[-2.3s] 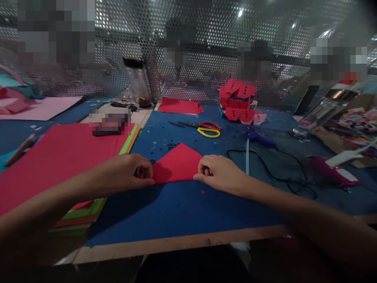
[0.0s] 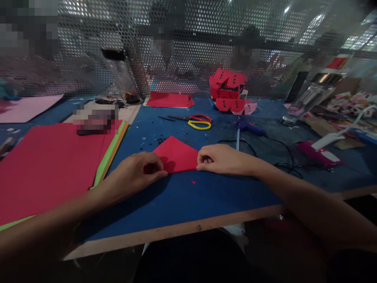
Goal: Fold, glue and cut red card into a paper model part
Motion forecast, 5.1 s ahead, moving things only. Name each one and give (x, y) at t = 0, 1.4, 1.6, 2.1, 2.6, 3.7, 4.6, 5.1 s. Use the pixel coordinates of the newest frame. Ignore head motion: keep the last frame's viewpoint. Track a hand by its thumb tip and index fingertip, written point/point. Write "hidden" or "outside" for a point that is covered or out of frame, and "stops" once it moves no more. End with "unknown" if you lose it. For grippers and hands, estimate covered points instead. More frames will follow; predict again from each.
right hand: (199, 168)/(201, 167) (215, 165)/(219, 166) (217, 165)/(220, 166) (224, 161)/(224, 163) (217, 164)/(217, 162) (219, 165)/(219, 164) (212, 157)/(208, 157) (194, 167)/(198, 166)

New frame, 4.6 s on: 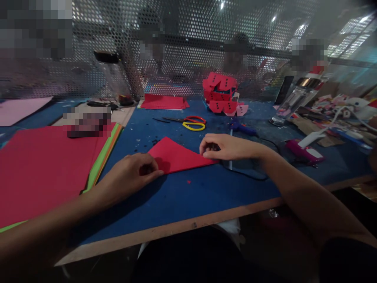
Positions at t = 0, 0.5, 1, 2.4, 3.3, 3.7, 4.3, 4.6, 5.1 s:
right hand: (206, 157)/(202, 157) (188, 167)/(193, 166) (173, 169)/(176, 169) (186, 167)/(188, 167) (193, 166)/(193, 167) (194, 167)/(195, 167) (201, 165)/(201, 166) (206, 164)/(206, 165) (212, 163)/(211, 163)

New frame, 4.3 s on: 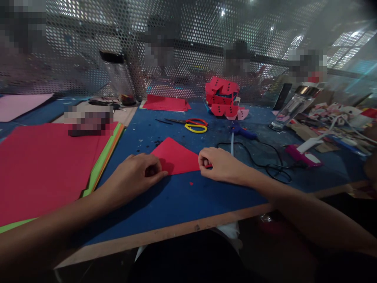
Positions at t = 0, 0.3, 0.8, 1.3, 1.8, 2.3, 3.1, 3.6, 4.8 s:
left hand: (166, 172)/(156, 176) (166, 172)/(156, 176) (166, 172)/(156, 176) (166, 172)/(156, 175) (167, 172)/(157, 175) (169, 172)/(162, 175) (168, 174)/(167, 173) (164, 173)/(161, 175) (149, 175)/(146, 178)
right hand: (204, 167)/(204, 168) (208, 167)/(209, 167) (214, 165)/(213, 166) (217, 165)/(216, 166) (222, 162)/(217, 163) (181, 172)/(184, 170) stops

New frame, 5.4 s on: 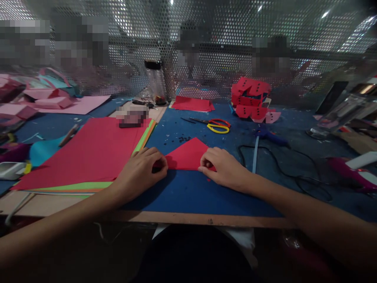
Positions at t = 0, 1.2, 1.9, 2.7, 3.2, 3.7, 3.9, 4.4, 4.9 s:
left hand: (166, 166)/(163, 168) (157, 166)/(154, 168) (153, 166)/(150, 167) (152, 164)/(152, 165) (165, 166)/(161, 168) (170, 164)/(162, 168) (166, 163)/(162, 164) (158, 162)/(158, 163) (162, 161)/(163, 161)

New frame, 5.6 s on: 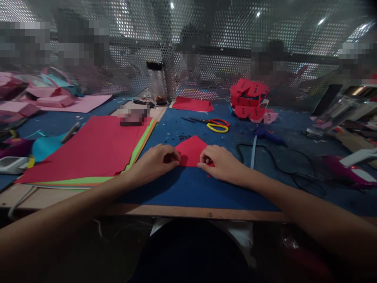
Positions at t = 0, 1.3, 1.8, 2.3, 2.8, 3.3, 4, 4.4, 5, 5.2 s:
left hand: (179, 161)/(178, 162) (180, 161)/(177, 163) (171, 159)/(174, 162) (168, 158)/(173, 162) (176, 164)/(179, 164) (178, 162)/(180, 163) (178, 164)/(178, 167) (177, 162)/(175, 166) (177, 162)/(171, 164) (177, 162)/(168, 165)
right hand: (199, 165)/(203, 165) (221, 165)/(216, 165) (236, 166)/(228, 165) (209, 170)/(210, 167) (207, 165)/(209, 165) (206, 167)/(207, 163) (206, 167)/(208, 168) (206, 165)/(211, 166) (206, 164)/(216, 166) (206, 164)/(217, 166)

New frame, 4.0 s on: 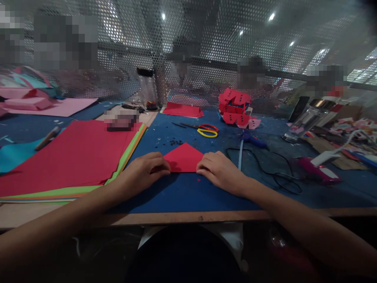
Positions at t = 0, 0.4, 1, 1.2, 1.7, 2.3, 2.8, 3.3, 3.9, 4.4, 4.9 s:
left hand: (170, 170)/(169, 173) (168, 168)/(166, 172) (169, 168)/(162, 170) (169, 168)/(159, 170) (163, 168)/(158, 170) (159, 168)/(156, 169) (158, 168)/(155, 169) (159, 168)/(154, 169) (157, 168)/(151, 168) stops
right hand: (197, 171)/(199, 173) (197, 169)/(202, 170) (197, 169)/(207, 170) (197, 168)/(208, 170) (199, 167)/(209, 170) (200, 166)/(209, 169) (201, 166)/(210, 169) (204, 165)/(212, 169) (206, 165)/(215, 169) (211, 166)/(219, 168) (217, 166)/(220, 167)

